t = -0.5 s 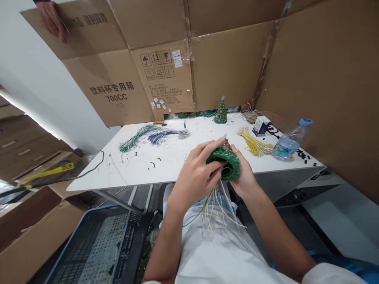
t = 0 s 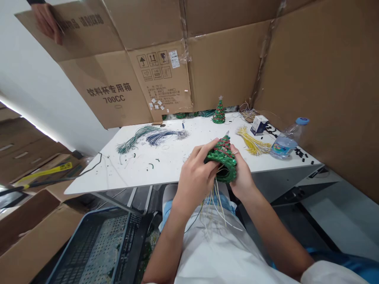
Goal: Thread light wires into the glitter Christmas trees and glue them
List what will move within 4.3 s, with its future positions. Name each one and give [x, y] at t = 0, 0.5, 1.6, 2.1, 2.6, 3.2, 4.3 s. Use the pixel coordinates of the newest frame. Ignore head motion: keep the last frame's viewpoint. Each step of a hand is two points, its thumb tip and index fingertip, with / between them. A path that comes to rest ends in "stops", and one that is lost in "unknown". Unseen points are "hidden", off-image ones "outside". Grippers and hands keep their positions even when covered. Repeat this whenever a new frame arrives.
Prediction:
green glitter Christmas tree with wires: [223, 158] [225, 160] [218, 162] [215, 162] stops
left hand: [218, 164]/[221, 170] [218, 164]/[220, 174] [210, 171]/[210, 181] [209, 170]/[208, 182] [208, 171]/[207, 181] [209, 172]/[203, 186] [207, 169]/[203, 184]
right hand: [230, 144]/[223, 145] [231, 144]/[225, 143] [223, 154]/[221, 142] [221, 154]/[218, 139] stops

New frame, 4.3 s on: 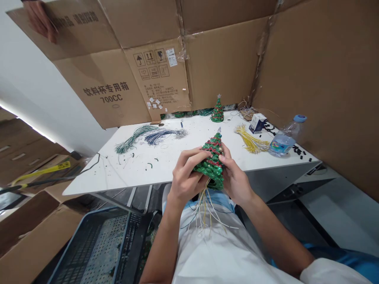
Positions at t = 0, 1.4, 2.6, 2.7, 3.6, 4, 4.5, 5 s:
green glitter Christmas tree with wires: [212, 161] [185, 166] [150, 176] [151, 176] [150, 178] [151, 178] [145, 174] [163, 173]
white hot glue gun with orange trigger: hidden hidden [197, 157] [192, 169] [183, 176] [184, 176] [192, 159] [195, 160]
left hand: [205, 168]/[201, 183] [190, 181]/[185, 175] [154, 184]/[151, 187] [154, 185]/[151, 187] [155, 188]/[153, 187] [156, 187]/[153, 187] [142, 181]/[141, 183] [157, 186]/[156, 187]
right hand: [218, 152]/[215, 137] [197, 157]/[196, 148] [193, 167]/[187, 172] [188, 174]/[184, 178] [182, 182]/[188, 186] [182, 181]/[187, 187] [193, 167]/[188, 164] [193, 167]/[194, 162]

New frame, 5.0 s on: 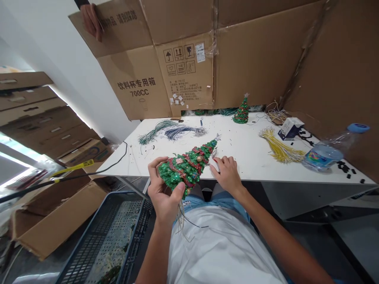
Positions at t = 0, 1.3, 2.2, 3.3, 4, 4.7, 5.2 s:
green glitter Christmas tree with wires: [187, 167] [213, 174] [212, 178] [213, 177] stops
left hand: [180, 178]/[179, 179] [202, 187]/[212, 188] [212, 186]/[209, 185] [208, 191]/[211, 187] [223, 224]/[214, 194] [221, 218]/[213, 197] [221, 217]/[214, 195]
right hand: [212, 166]/[213, 160] [221, 174]/[208, 158] [218, 180]/[210, 161] [220, 182]/[209, 162] [219, 184]/[209, 162] [217, 181]/[208, 162] [217, 180]/[212, 160]

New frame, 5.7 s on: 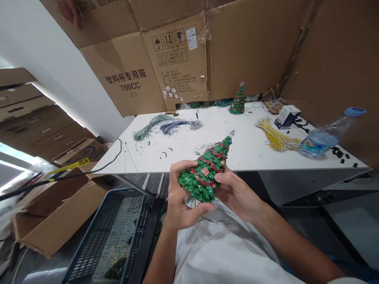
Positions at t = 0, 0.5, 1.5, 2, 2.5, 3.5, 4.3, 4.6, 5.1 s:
green glitter Christmas tree with wires: [206, 170] [206, 169] [209, 164] [212, 163] [187, 165] [167, 168] [171, 170] stops
white hot glue gun with orange trigger: [202, 148] [202, 148] hidden hidden [208, 151] [203, 164] [188, 174] stops
left hand: [216, 211]/[210, 188] [221, 208]/[210, 186] [212, 198]/[212, 172] [215, 184]/[198, 154] [194, 177]/[176, 154] [174, 176]/[159, 159] [176, 178]/[169, 161] stops
right hand: [211, 174]/[204, 154] [212, 173]/[203, 156] [220, 158]/[207, 160] [217, 154]/[199, 161] [203, 163]/[207, 156] [201, 173]/[196, 171] [188, 179]/[190, 182] stops

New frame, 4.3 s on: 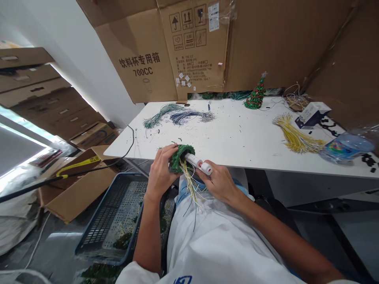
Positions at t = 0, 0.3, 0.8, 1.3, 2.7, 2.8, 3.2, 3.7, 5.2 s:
green glitter Christmas tree with wires: [181, 158] [182, 158] [182, 158] [182, 159] [185, 152] [186, 154] [190, 157] [178, 158] [107, 210]
white hot glue gun with orange trigger: [198, 163] [199, 164] [199, 163] [198, 164] [206, 140] [205, 141] [201, 146] stops
left hand: [185, 166]/[180, 149] [185, 167]/[180, 149] [185, 167]/[181, 150] [186, 167]/[181, 149] [188, 162]/[182, 152] [189, 163]/[184, 154] [187, 168]/[194, 166] [173, 169]/[188, 163] [108, 207]/[103, 206]
right hand: [197, 169]/[198, 172] [198, 169]/[198, 172] [197, 169]/[198, 173] [197, 169]/[198, 172] [205, 150]/[208, 146] [205, 152]/[207, 147] [209, 144]/[199, 151] [195, 155]/[182, 157] unknown

